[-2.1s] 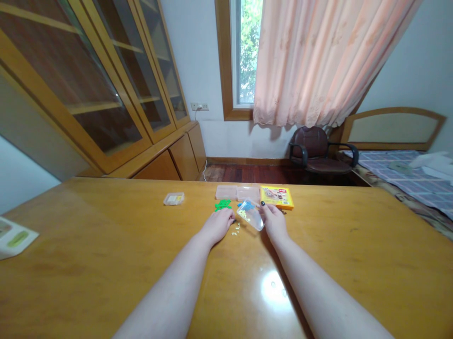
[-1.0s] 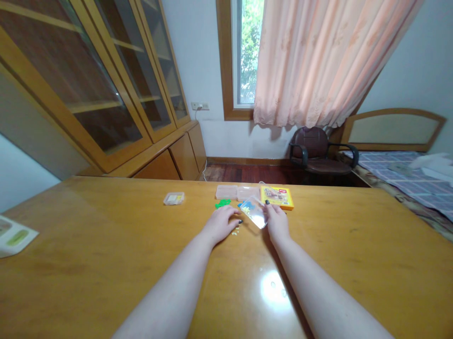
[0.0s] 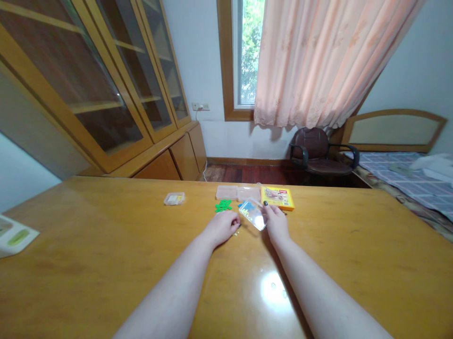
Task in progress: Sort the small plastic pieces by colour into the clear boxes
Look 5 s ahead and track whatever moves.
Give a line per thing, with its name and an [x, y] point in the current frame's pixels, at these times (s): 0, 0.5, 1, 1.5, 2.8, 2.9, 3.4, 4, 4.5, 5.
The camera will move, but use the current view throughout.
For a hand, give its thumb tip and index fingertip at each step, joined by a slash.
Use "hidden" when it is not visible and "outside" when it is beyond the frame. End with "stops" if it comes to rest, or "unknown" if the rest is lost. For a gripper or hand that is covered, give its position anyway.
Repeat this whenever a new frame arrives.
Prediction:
left hand: [237, 225]/[238, 226] [237, 224]/[238, 226] [237, 223]/[239, 225] [239, 221]/[239, 224] [237, 222]/[240, 222] [238, 223]/[240, 223] [237, 224]/[238, 224] [232, 211]/[233, 207] [234, 220]/[233, 221] [236, 224]/[237, 223]

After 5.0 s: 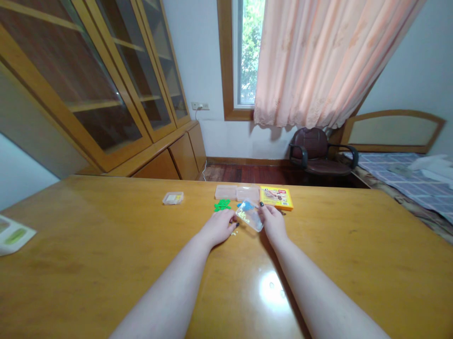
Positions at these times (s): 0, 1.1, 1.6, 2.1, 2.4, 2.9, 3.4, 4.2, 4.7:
left hand: [235, 223]/[236, 223] [232, 219]/[231, 219] [236, 223]/[234, 220] [233, 220]/[234, 221] [234, 217]/[234, 219] [233, 213]/[234, 214] [236, 215]/[238, 207] [234, 220]/[233, 218] [231, 217]/[231, 219]

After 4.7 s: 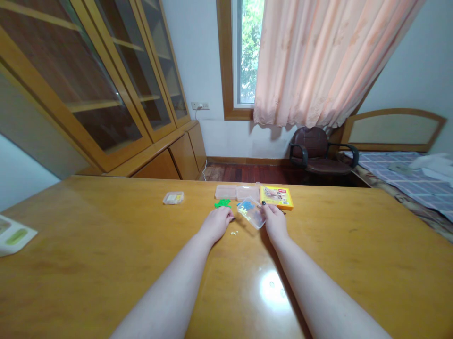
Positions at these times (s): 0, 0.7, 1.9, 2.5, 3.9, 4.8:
left hand: [231, 217]/[231, 218] [231, 216]/[229, 216] [237, 216]/[237, 217] [239, 227]/[237, 228] [237, 222]/[236, 224] [235, 213]/[236, 213]

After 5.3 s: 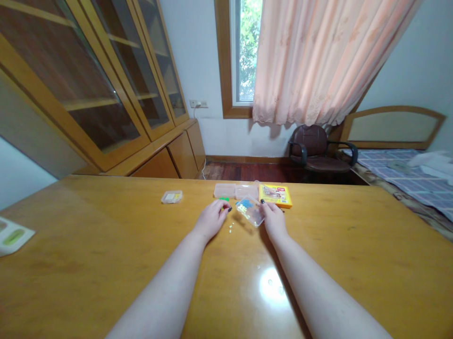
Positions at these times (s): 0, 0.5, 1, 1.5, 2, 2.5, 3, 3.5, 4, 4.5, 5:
small pale yellow plastic pieces: [242, 209] [242, 209] [241, 209] [239, 218] [242, 209] [242, 209] [241, 210] [240, 211] [241, 211] [239, 222] [239, 214]
left hand: [228, 210]/[230, 210] [234, 226]/[233, 225] [232, 219]/[232, 221] [231, 211]/[234, 209] [231, 219]/[231, 219] [229, 219]/[227, 221] [230, 221]/[227, 223] [230, 221]/[229, 222] [227, 222]/[229, 222] [234, 213]/[236, 213] [230, 226]/[228, 226]

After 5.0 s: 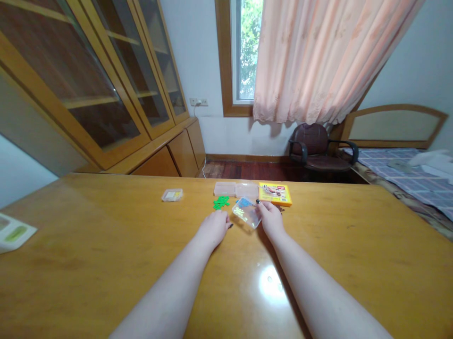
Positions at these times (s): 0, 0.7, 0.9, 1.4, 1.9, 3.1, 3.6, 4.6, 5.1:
clear plastic box with hinged lid: [247, 213] [244, 220] [245, 216] [247, 211] [241, 207] [244, 205] [206, 196] [202, 198] [197, 195]
small pale yellow plastic pieces: [239, 213] [237, 223] [239, 219] [238, 216] [232, 211] [236, 211] [211, 204] [211, 201] [204, 195]
left hand: [230, 224]/[228, 225] [229, 209]/[232, 203] [233, 212]/[230, 194] [244, 222]/[234, 193] [240, 216]/[223, 188] [234, 206]/[231, 192] [201, 195]/[198, 187] [212, 203]/[204, 194] [213, 204]/[205, 193]
right hand: [257, 202]/[255, 209] [251, 207]/[249, 213] [253, 204]/[251, 211] [266, 200]/[252, 205] [253, 203]/[243, 202] [248, 208]/[249, 199] [244, 214]/[241, 210] [243, 212]/[240, 214] [243, 213]/[239, 214]

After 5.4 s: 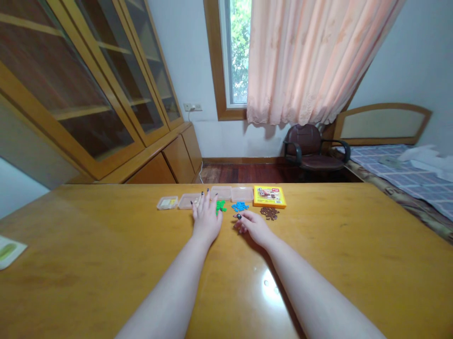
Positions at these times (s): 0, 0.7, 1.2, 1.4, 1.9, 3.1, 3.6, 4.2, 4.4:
clear plastic box with hinged lid: [221, 193] [218, 203] [227, 225] [227, 224] [244, 198] [241, 206] [237, 207] [239, 211] [240, 212]
pile of small green plastic pieces: [221, 205] [225, 213] [227, 238] [223, 239] [229, 241] [244, 240] stops
left hand: [217, 209]/[216, 195] [219, 220]/[223, 204] [226, 245]/[226, 223] [216, 225]/[213, 209] [226, 233]/[221, 213] [226, 207]/[228, 204] [234, 212]/[231, 198] [237, 217]/[235, 206] [234, 215]/[235, 208]
right hand: [238, 218]/[235, 219] [238, 217]/[236, 220] [241, 214]/[239, 213] [232, 234]/[230, 216] [248, 207]/[250, 200] [252, 208]/[249, 203] [240, 219]/[241, 204] [238, 219]/[244, 200] [241, 217]/[244, 202]

